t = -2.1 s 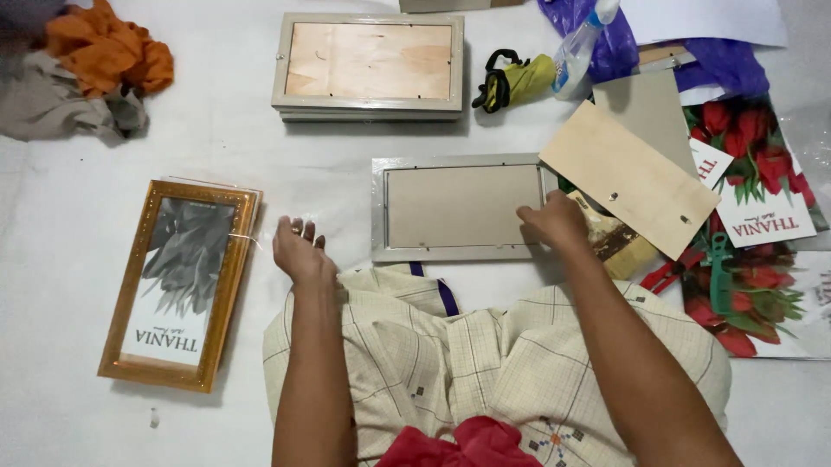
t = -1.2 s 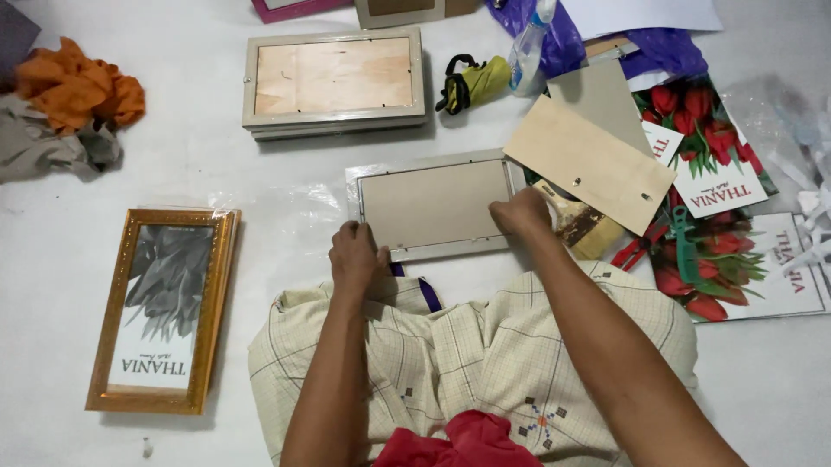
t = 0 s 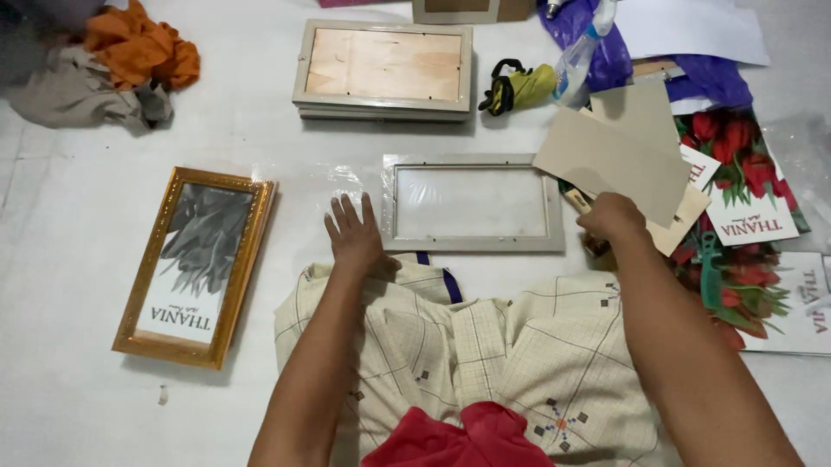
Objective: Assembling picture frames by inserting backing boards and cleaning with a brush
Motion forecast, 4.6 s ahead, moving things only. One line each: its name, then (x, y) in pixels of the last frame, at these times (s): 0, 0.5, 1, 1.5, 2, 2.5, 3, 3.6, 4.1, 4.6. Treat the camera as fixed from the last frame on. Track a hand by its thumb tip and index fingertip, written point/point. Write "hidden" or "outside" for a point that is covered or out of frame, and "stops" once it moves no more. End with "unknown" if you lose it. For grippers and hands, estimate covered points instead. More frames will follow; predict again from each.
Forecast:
grey picture frame with glass: (473, 202) (473, 202) (473, 202) (473, 202) (467, 217) (467, 215) (464, 211) (460, 216) (459, 215) (453, 217)
grey cardboard sheet: (613, 166) (629, 145) stops
paintbrush with green-tipped handle: (582, 208) (595, 211) (591, 205) (562, 183) (576, 222) (541, 200) (525, 121) (409, 223) (289, 220) (249, 169)
left hand: (389, 257)/(363, 195) (385, 253)/(371, 215) (405, 241)/(371, 210) (387, 235)/(374, 223) (405, 245)/(392, 211) (458, 258)/(445, 224) (445, 241)/(409, 195) (376, 242)/(330, 210) (381, 223)/(359, 212) (383, 224)/(365, 210)
right hand: (582, 224)/(600, 220) (601, 213)/(606, 210) (586, 210)/(596, 184) (546, 205)/(565, 204) (553, 194)/(570, 190) (528, 243)/(527, 229) (529, 199)/(529, 190) (489, 219)/(487, 210) (414, 210)/(420, 205) (417, 167)/(421, 158)

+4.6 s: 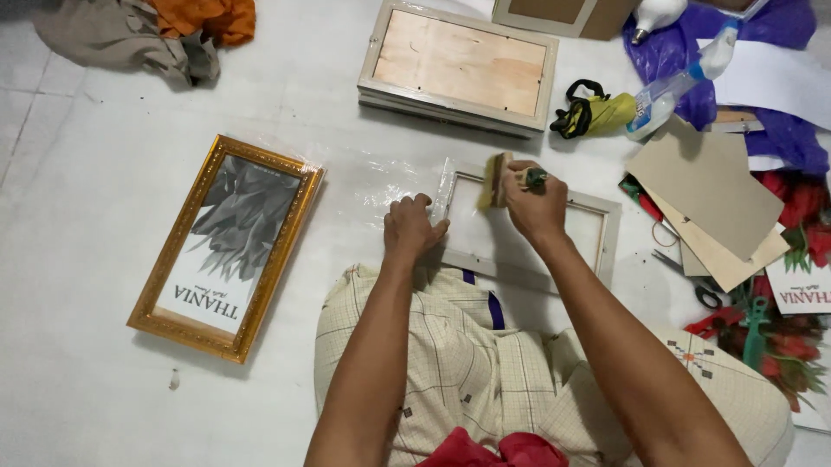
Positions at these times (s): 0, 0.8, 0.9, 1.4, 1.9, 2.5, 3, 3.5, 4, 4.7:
paintbrush with green-tipped handle: (504, 182) (488, 190) (499, 195) (558, 218) (526, 190) (576, 233) (602, 252) (630, 225) (541, 223) (483, 219)
right hand: (507, 174)/(509, 165) (496, 185)/(496, 178) (507, 189)/(506, 183) (559, 203)/(561, 208) (530, 178)/(535, 197) (588, 236)/(582, 223) (615, 256)/(607, 242) (649, 222)/(644, 217) (541, 222)/(540, 218) (496, 193)/(498, 206)

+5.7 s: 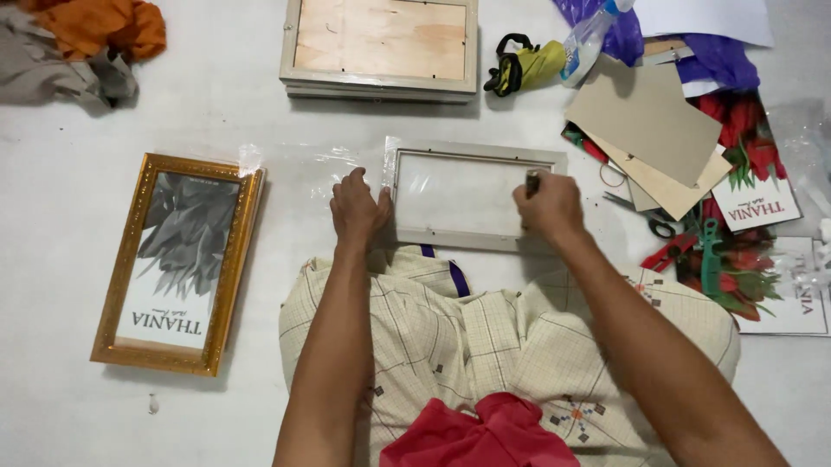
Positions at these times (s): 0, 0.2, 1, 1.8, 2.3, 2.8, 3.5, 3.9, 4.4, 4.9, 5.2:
paintbrush with green-tipped handle: (530, 197) (488, 178) (429, 160) (485, 189) (422, 201) (433, 187) (510, 169) (512, 164) (441, 174) (444, 164) (433, 183)
clear plastic wrapper: (314, 174) (314, 174) (328, 163) (341, 166) (337, 169) (336, 163) (336, 162) (335, 163) (334, 166) (337, 164) (339, 158)
left hand: (385, 191)/(363, 174) (384, 192)/(362, 174) (384, 191)/(362, 174) (383, 191)/(343, 161) (379, 184)/(329, 152) (382, 184)/(345, 153) (384, 188)/(358, 161) stops
right hand: (519, 196)/(530, 204) (491, 169)/(494, 185) (430, 155)/(433, 153) (492, 174)/(498, 182) (426, 180)/(434, 184) (439, 168)/(442, 167) (515, 149)/(521, 160) (512, 165)/(521, 172) (447, 165)/(453, 175) (455, 159)/(451, 153) (439, 165)/(442, 160)

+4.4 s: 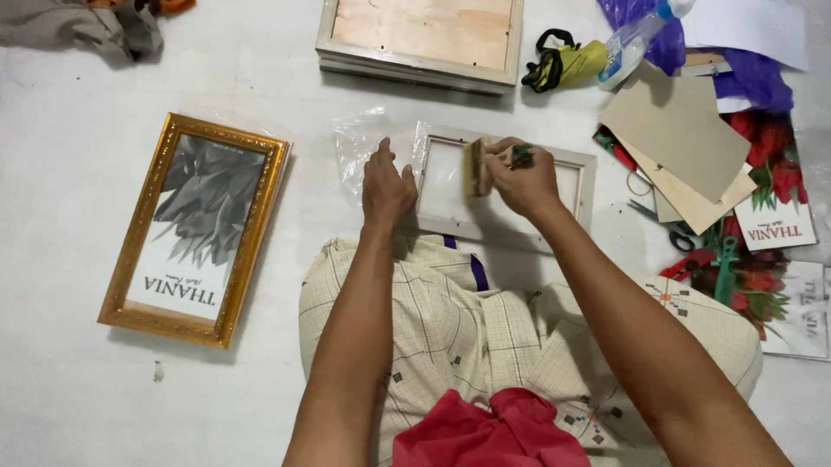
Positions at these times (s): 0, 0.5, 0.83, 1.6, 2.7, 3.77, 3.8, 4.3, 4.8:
grey cardboard sheet: (677, 130) (677, 130) (677, 130) (677, 130) (677, 130) (683, 122) (684, 122) (696, 124) (699, 142)
paintbrush with green-tipped handle: (486, 165) (489, 155) (473, 173) (563, 190) (664, 234) stops
light plywood backing board: (691, 200) (691, 200) (691, 200) (691, 200) (691, 200) (679, 179) (679, 178) (680, 176) (704, 144)
right hand: (487, 156)/(491, 167) (496, 151)/(492, 145) (478, 156)/(479, 151) (561, 185)/(556, 178) (699, 191)/(727, 205) (684, 184)/(711, 208) (686, 182)/(712, 209) (688, 183)/(734, 202) (741, 200)/(740, 194)

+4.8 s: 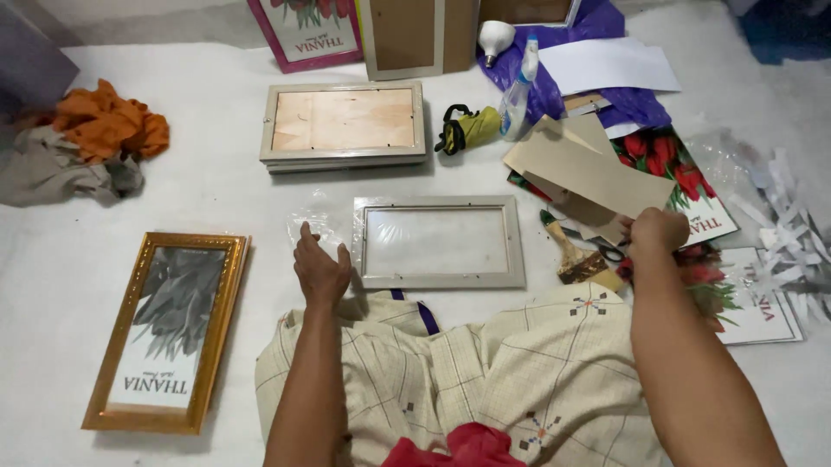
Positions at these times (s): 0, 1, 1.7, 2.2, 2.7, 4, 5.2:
grey cardboard sheet: (591, 176) (494, 170) (434, 196) (468, 181) (480, 196) (589, 170) (589, 170)
paintbrush with green-tipped handle: (575, 257) (575, 257) (575, 257) (575, 257) (575, 257) (575, 257) (533, 219)
clear plastic wrapper: (317, 223) (311, 241) stops
left hand: (341, 249)/(307, 225) (371, 239)/(363, 266) (373, 213)/(373, 218) (367, 212)/(338, 194) (377, 273)/(349, 234) (379, 254)/(367, 226) (347, 221)/(337, 225)
right hand: (652, 217)/(651, 212) (574, 203)/(577, 195) (514, 208)/(513, 198) (533, 208)/(534, 199) (542, 210)/(541, 199) (638, 206)/(685, 191) (538, 199)/(550, 207)

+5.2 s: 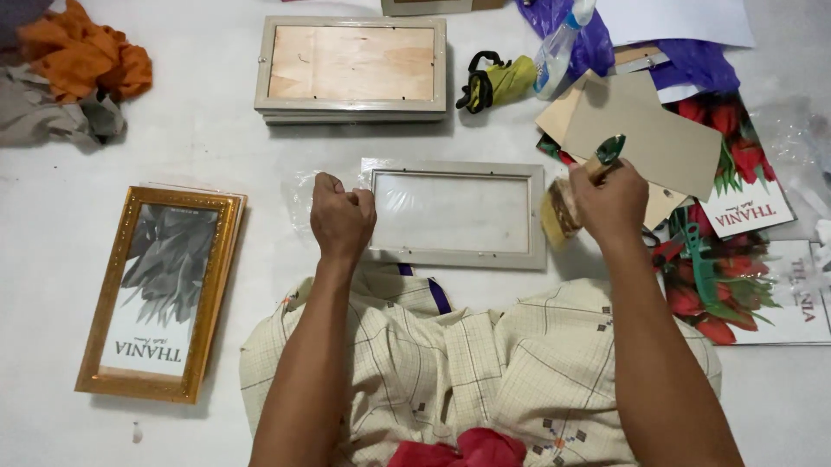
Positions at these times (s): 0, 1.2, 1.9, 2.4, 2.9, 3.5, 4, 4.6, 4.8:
paintbrush with green-tipped handle: (571, 197) (539, 212) (490, 242) (508, 235) (485, 221) (465, 221) (463, 216) (481, 194) (456, 202)
left hand: (356, 192)/(346, 196) (464, 260)/(454, 233) unknown
right hand: (577, 173)/(590, 182) (517, 203)/(518, 196) (489, 216)/(492, 217) (495, 225)/(496, 218) (478, 211)/(489, 210) (475, 214)/(475, 211) (490, 204)/(491, 211) (507, 187)/(506, 189) (484, 198)/(483, 197)

